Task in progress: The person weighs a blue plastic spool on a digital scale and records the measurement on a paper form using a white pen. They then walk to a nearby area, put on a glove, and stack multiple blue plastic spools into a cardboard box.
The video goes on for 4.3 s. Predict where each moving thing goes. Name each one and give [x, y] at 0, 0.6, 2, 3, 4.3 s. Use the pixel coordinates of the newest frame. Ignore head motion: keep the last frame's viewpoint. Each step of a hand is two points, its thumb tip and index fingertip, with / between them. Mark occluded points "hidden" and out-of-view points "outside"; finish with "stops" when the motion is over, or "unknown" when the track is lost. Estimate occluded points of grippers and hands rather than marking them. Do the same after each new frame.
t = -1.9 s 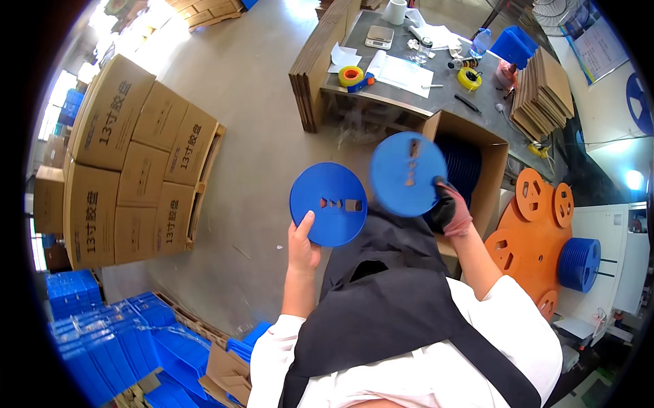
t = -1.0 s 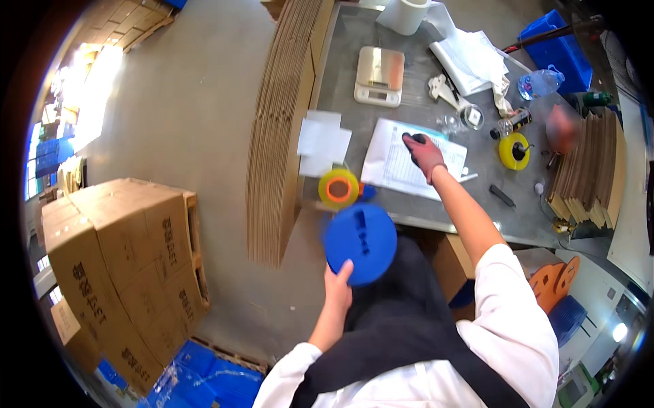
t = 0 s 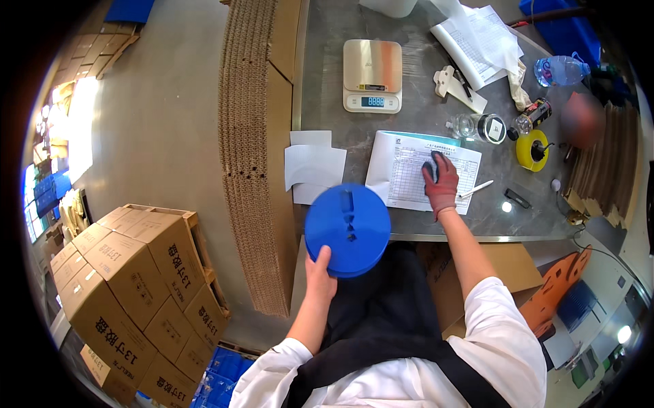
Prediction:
blue plastic spool disc: [347, 228] [391, 162] [352, 57] [366, 67] [471, 76]
blue plastic spool disc: [347, 233] [392, 163] stops
left hand: [327, 247]/[322, 230] [376, 155]/[371, 149] [310, 56]/[317, 49] [335, 45]/[339, 47] [359, 112]/[357, 116]
right hand: [424, 169]/[435, 154] [406, 175]/[413, 157] stops

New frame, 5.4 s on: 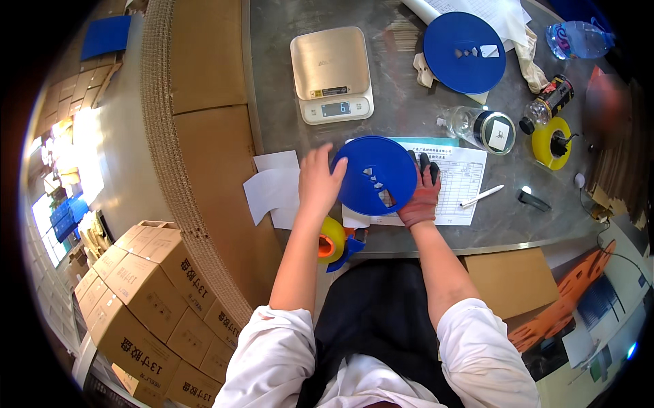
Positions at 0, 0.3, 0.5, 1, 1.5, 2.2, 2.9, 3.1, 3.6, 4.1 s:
blue plastic spool disc: [464, 53] [464, 53] [464, 53] [464, 53] [464, 53] [464, 53] [464, 53] [449, 59] [374, 139] hidden
blue plastic spool disc: [374, 175] [373, 178] [331, 107] [330, 57] [335, 61] [335, 61] [418, 53] [461, 56] [397, 132] [410, 199]
left hand: [340, 160]/[329, 146] [331, 177]/[331, 172] [285, 136]/[283, 128] [289, 69]/[289, 67] [291, 116]/[287, 114] [327, 159]/[320, 164] [377, 32]/[366, 28] [435, 34]/[426, 31] [341, 137]/[334, 134] [375, 178]/[370, 164]
right hand: [390, 187]/[402, 165] [391, 187]/[402, 167] [392, 188]/[402, 170] [392, 189]/[402, 171] [392, 189]/[402, 171] [392, 190]/[402, 171] [388, 191]/[395, 173] [382, 192]/[387, 173] [388, 193]/[392, 172] [474, 198]/[484, 202]

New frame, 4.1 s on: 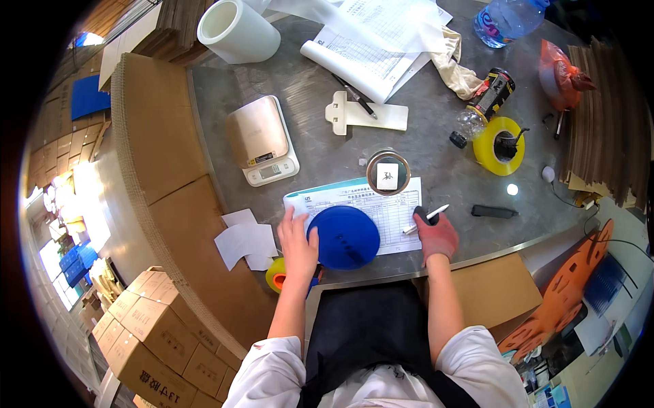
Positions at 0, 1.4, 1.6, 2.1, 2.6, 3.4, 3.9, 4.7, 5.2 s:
white pen: [426, 218] [489, 313] [501, 298] [514, 195] [458, 212] [479, 150] [472, 202] [473, 219] [425, 172]
pad of paper forms: [373, 49] [457, 271] [444, 240] [442, 214] [436, 211] stops
black utility knife: [495, 211] [495, 211] [495, 211] [502, 197] [533, 178] stops
left hand: [311, 224]/[304, 213] [416, 293]/[424, 248] [389, 232]/[388, 206] [407, 222]/[413, 203] stops
right hand: [423, 220]/[437, 221] [485, 298]/[481, 291] [511, 289]/[507, 284] [511, 182]/[513, 184] [475, 198]/[453, 194] [478, 188]/[464, 173] [456, 196]/[451, 186] [459, 214]/[457, 197] [436, 197]/[445, 195]

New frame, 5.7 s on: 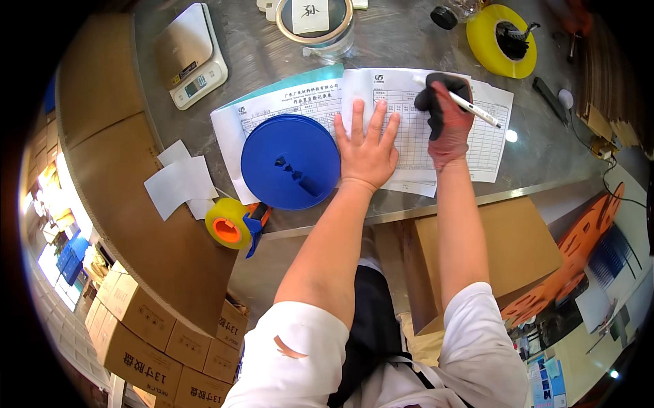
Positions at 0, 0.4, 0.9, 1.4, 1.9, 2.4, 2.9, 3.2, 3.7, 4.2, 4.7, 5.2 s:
white pen: [460, 103] [432, 124] [434, 121] [434, 122] [434, 120] [461, 127] stops
right hand: [430, 88]/[438, 82] [397, 104]/[408, 93] [400, 104]/[410, 92] [402, 103]/[411, 91] [403, 101]/[415, 92] [432, 116]/[441, 105] [426, 111]/[438, 99] [427, 110]/[438, 99] [424, 109]/[435, 98] [426, 111]/[437, 100] stops

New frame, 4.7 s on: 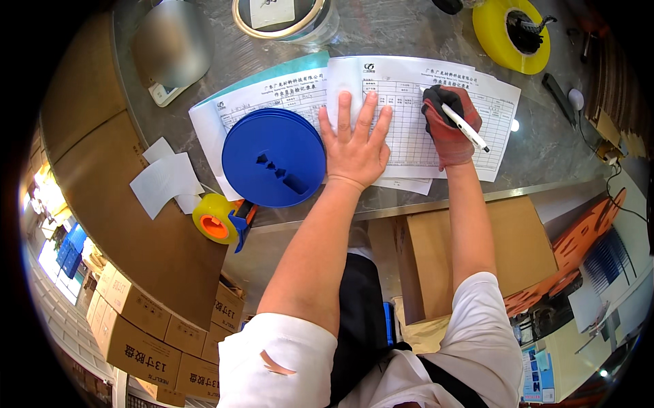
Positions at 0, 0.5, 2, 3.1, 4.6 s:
white pen: [461, 125] [462, 125] [466, 127] [394, 79] [404, 84]
right hand: [423, 103]/[435, 93] [427, 103]/[439, 92] [429, 102]/[441, 93] [399, 161]/[403, 128] [439, 78]/[431, 64]

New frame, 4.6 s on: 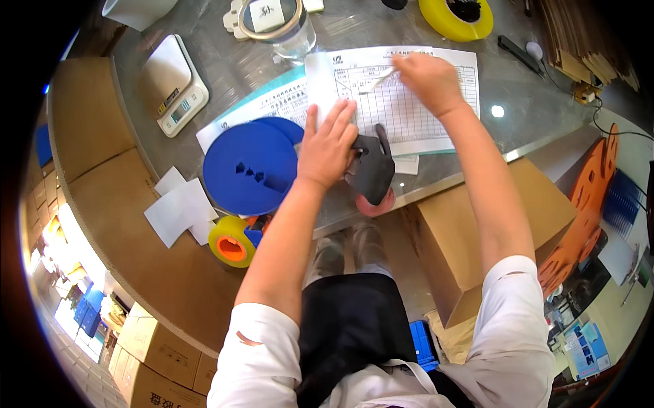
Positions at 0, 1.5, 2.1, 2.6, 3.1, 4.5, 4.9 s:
white pen: [381, 78] [427, 85] stops
right hand: [410, 68]/[399, 57] [398, 73]/[407, 74] stops

